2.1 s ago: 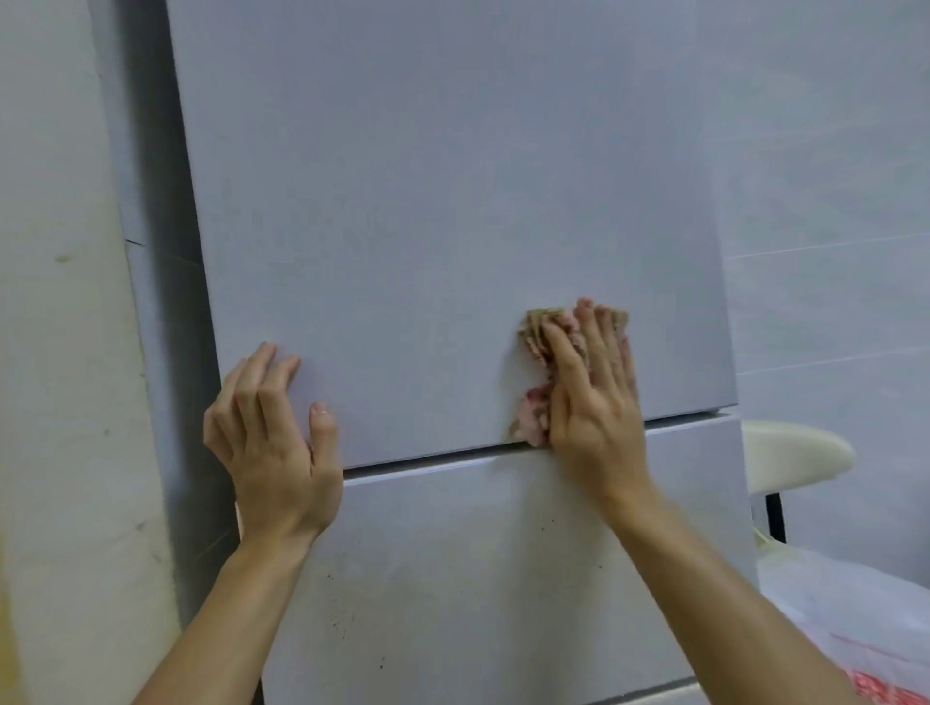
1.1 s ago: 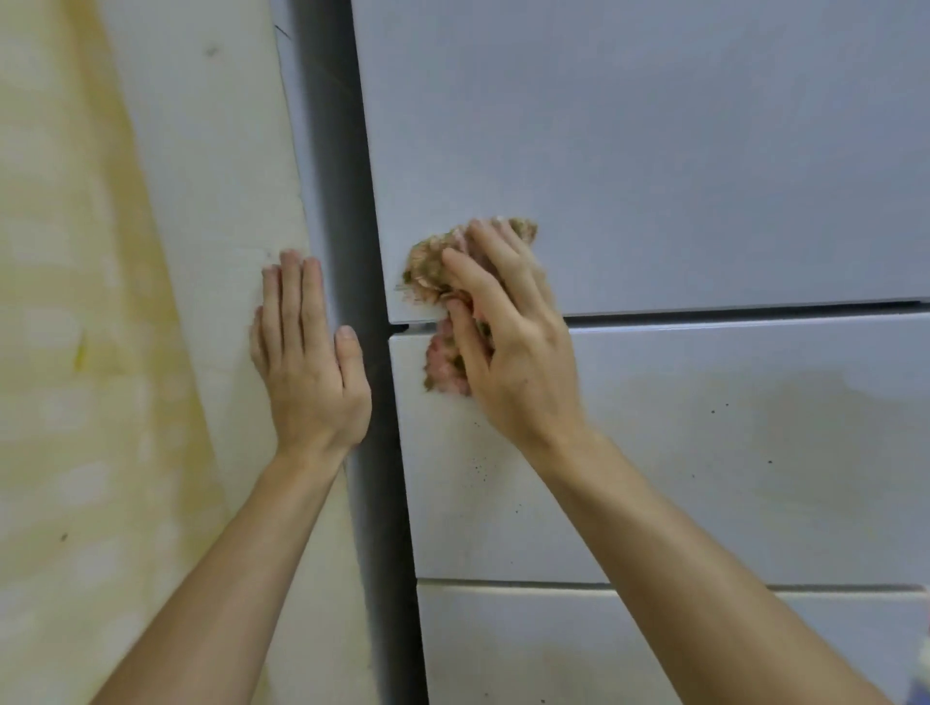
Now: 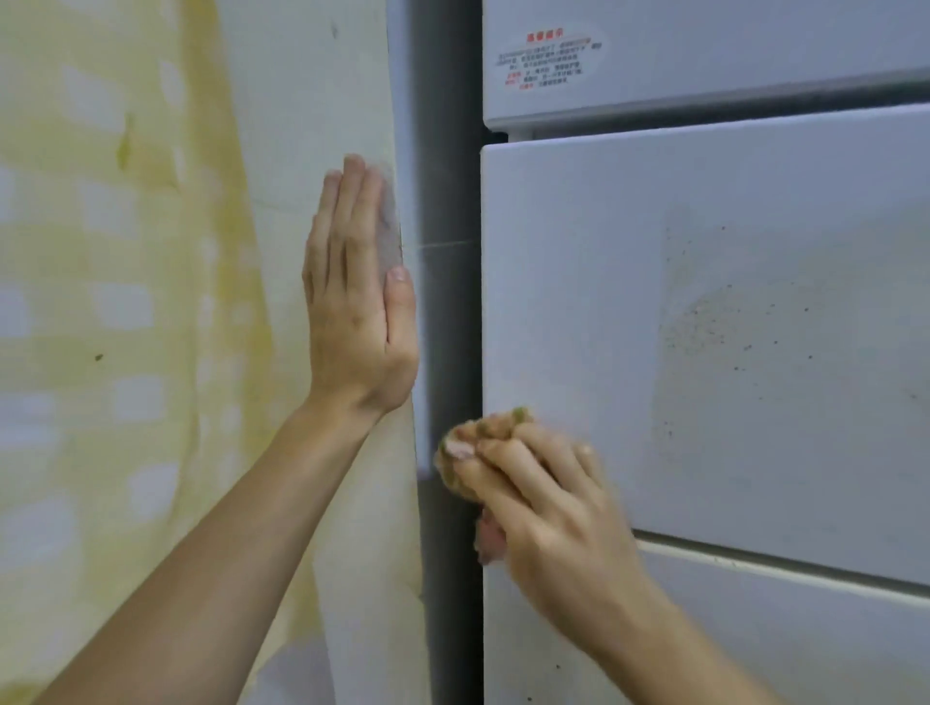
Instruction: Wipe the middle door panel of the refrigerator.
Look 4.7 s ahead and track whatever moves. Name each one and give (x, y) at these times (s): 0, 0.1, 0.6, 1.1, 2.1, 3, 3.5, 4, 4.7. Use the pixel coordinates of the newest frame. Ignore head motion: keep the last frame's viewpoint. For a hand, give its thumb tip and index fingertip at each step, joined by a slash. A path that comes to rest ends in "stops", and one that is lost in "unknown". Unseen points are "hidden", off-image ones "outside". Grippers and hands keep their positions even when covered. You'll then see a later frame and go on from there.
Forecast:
pink leaf-patterned cleaning cloth: (487, 465) (493, 500) (479, 298) (485, 182) (577, 491) (664, 476) (692, 440) (880, 171) outside
left hand: (385, 263)/(361, 185) (394, 283)/(372, 204) (397, 281)/(374, 202) (397, 282)/(374, 197) (491, 317)/(500, 231) (532, 312)/(536, 227) (558, 327)/(581, 247) (600, 319)/(649, 238) (669, 330)/(699, 245)
right hand: (493, 470)/(472, 442) (506, 517)/(473, 498) (499, 300)/(493, 268) (532, 163)/(517, 135) (631, 475)/(606, 465) (731, 466)/(718, 436) (742, 462)/(745, 460) outside outside

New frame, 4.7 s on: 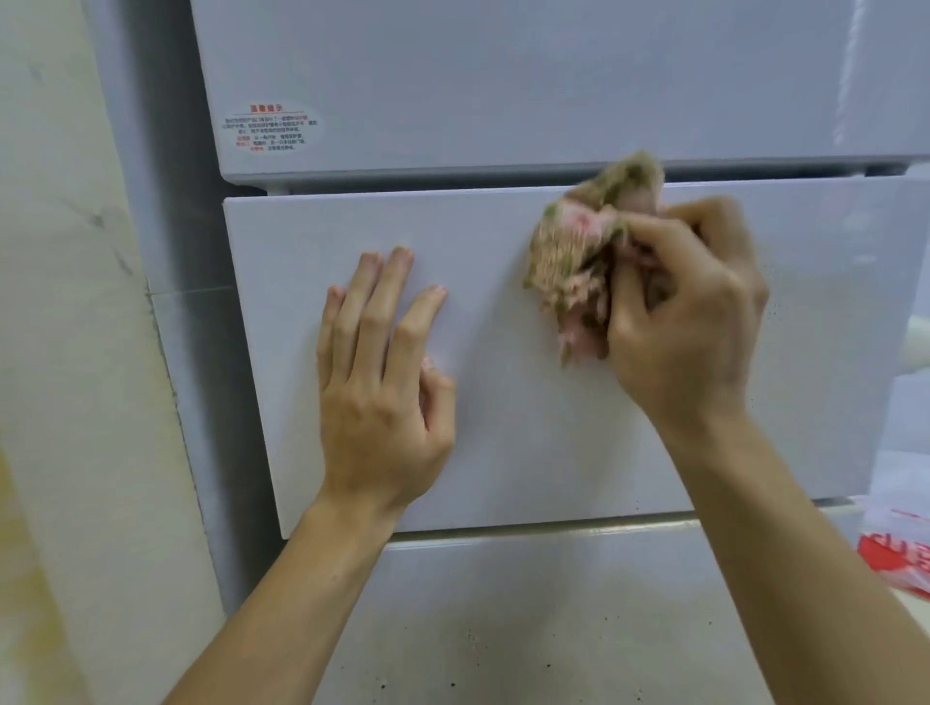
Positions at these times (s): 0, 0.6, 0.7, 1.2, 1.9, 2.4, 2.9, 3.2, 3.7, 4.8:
pink leaf-patterned cleaning cloth: (589, 250) (606, 372) (647, 248) (630, 493) (679, 479) (745, 372) (818, 220) (748, 456) (855, 250) (895, 412)
left hand: (415, 353)/(425, 282) (437, 355)/(434, 279) (454, 358)/(457, 276) (520, 365)/(524, 285) (552, 361)/(563, 285) (598, 367)/(622, 292) (636, 371)/(667, 292) stops
right hand: (639, 257)/(618, 225) (658, 363)/(636, 335) (691, 260)/(677, 221) (674, 479)/(653, 450) (722, 468)/(703, 438) (787, 384)/(781, 339) (860, 241)/(846, 201) (788, 467)/(784, 422) (896, 275)/(882, 225) (916, 396)/(855, 399)

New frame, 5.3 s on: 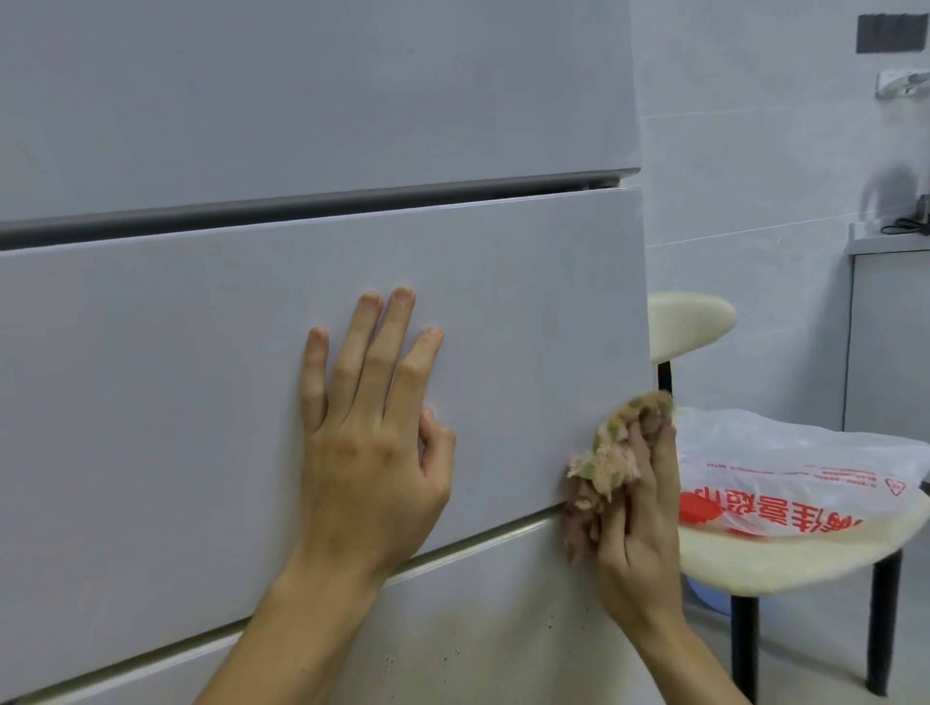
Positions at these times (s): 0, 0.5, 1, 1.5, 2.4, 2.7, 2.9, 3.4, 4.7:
pink leaf-patterned cleaning cloth: (613, 465) (571, 315) (520, 270) (516, 489) (543, 300) (433, 518) (470, 421) (345, 570) (191, 512)
left hand: (417, 402)/(423, 320) (404, 402)/(413, 330) (386, 405)/(395, 338) (354, 418)/(361, 343) (330, 425)/(338, 349) (327, 430)/(332, 358) (325, 431)/(329, 359) (226, 450)/(226, 355) (33, 487)/outside
right hand: (620, 483)/(638, 416) (581, 332)/(605, 274) (534, 273)/(585, 212) (527, 510)/(533, 433) (550, 293)/(595, 240) (451, 513)/(440, 452) (490, 409)/(491, 370) (371, 553)/(365, 545) (233, 528)/(217, 484)

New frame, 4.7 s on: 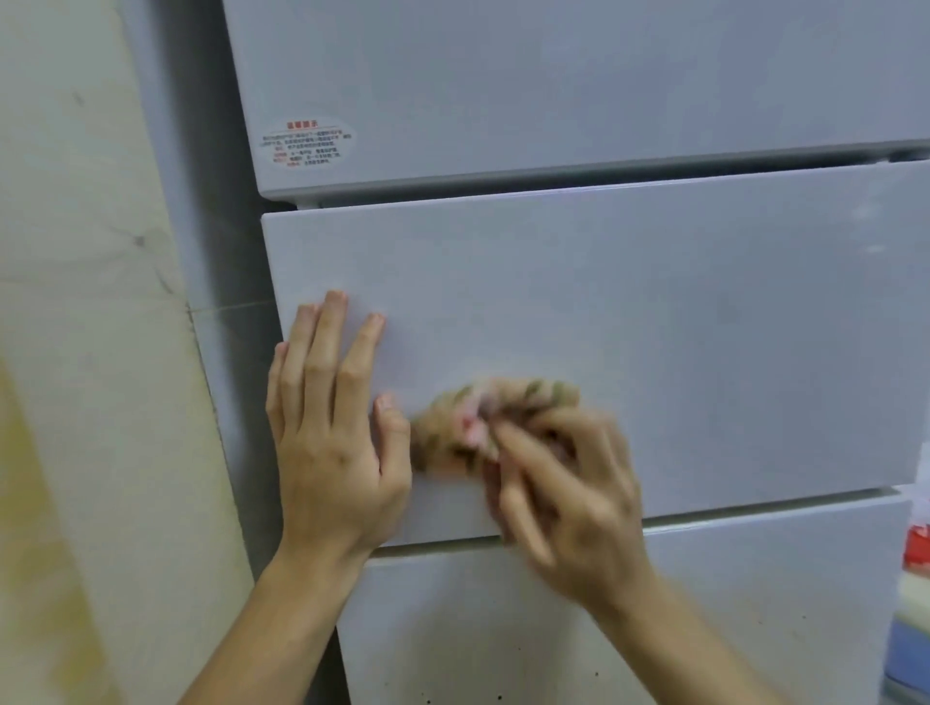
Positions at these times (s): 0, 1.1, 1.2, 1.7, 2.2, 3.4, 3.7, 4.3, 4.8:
pink leaf-patterned cleaning cloth: (482, 433) (413, 298) (397, 235) (381, 422) (316, 513) (550, 359) (580, 496) (660, 497) (731, 479)
left hand: (377, 392)/(364, 313) (296, 399)/(293, 312) (288, 397)/(278, 313) (233, 404)/(213, 313) (204, 423)/(199, 327) (404, 415)/(388, 326) (417, 416)/(415, 325) (487, 426)/(507, 333) (529, 421)/(534, 331)
right hand: (518, 453)/(502, 414) (447, 291)/(445, 273) (437, 239)/(431, 216) (419, 399)/(408, 389) (347, 506)/(330, 490) (594, 360)/(586, 339) (634, 472)/(605, 461) (702, 478)/(682, 471) (773, 471)/(766, 449)

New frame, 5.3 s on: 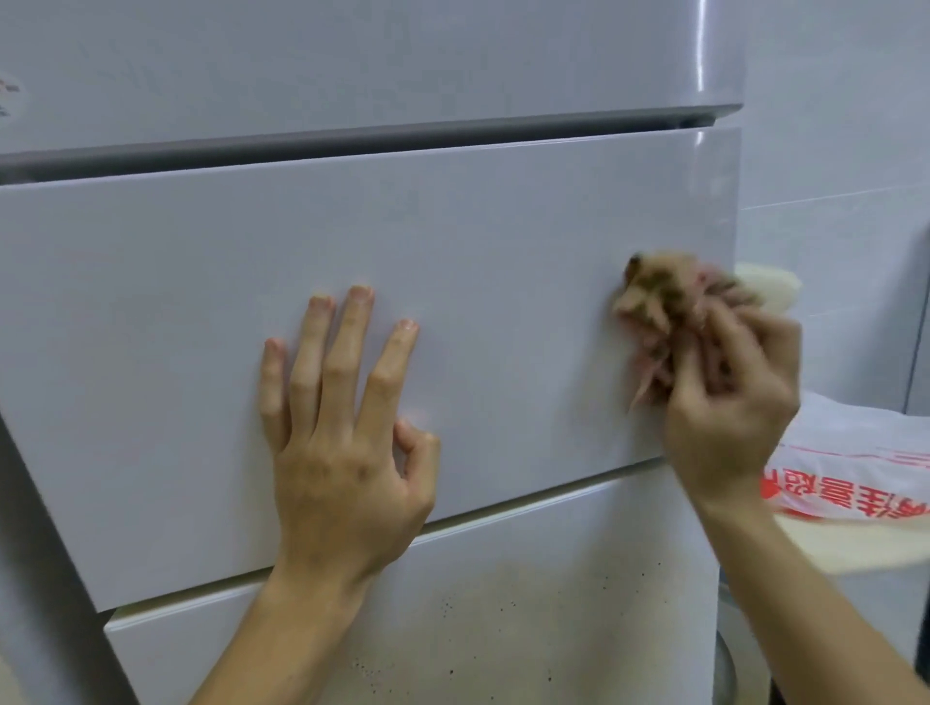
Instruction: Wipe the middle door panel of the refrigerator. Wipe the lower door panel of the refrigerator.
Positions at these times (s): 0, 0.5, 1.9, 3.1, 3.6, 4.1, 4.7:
pink leaf-patterned cleaning cloth: (671, 313) (729, 202) (625, 397) (314, 341) (78, 520) (149, 631) outside
left hand: (391, 409)/(395, 312) (390, 409)/(395, 314) (273, 449)/(278, 360) (91, 483)/(82, 393) (9, 546)/(2, 456) (91, 615)/(68, 529) outside/(151, 704)
right hand: (696, 335)/(697, 305) (751, 212)/(780, 160) (617, 411)/(641, 399) (351, 357)/(354, 328) (101, 539)/(98, 503) (188, 567)/(183, 568) (214, 608)/(274, 521)

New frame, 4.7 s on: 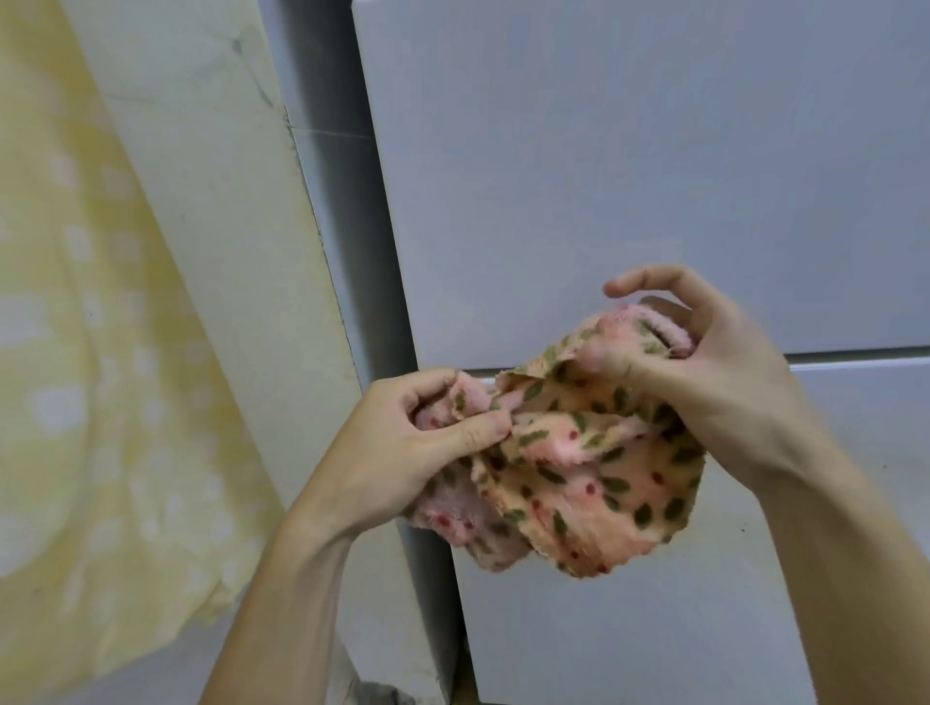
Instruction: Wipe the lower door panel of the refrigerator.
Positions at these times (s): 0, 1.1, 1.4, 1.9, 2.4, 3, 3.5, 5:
pink leaf-patterned cleaning cloth: (567, 451) (572, 414) (557, 422) (580, 437) (557, 450) (551, 432) (609, 451) (557, 427)
left hand: (517, 421)/(492, 421) (429, 377)/(473, 375) (403, 335)/(420, 345) (429, 433)/(417, 365) (405, 416)/(415, 363) (392, 390)/(410, 411) (537, 484)/(529, 506) (477, 363)/(454, 334)
right hand: (577, 350)/(598, 307) (662, 338)/(676, 291) (663, 295)/(674, 291) (713, 306)/(723, 260) (700, 311)/(699, 281) (711, 270)/(682, 333) (626, 338)/(623, 293) (590, 350)/(611, 291)

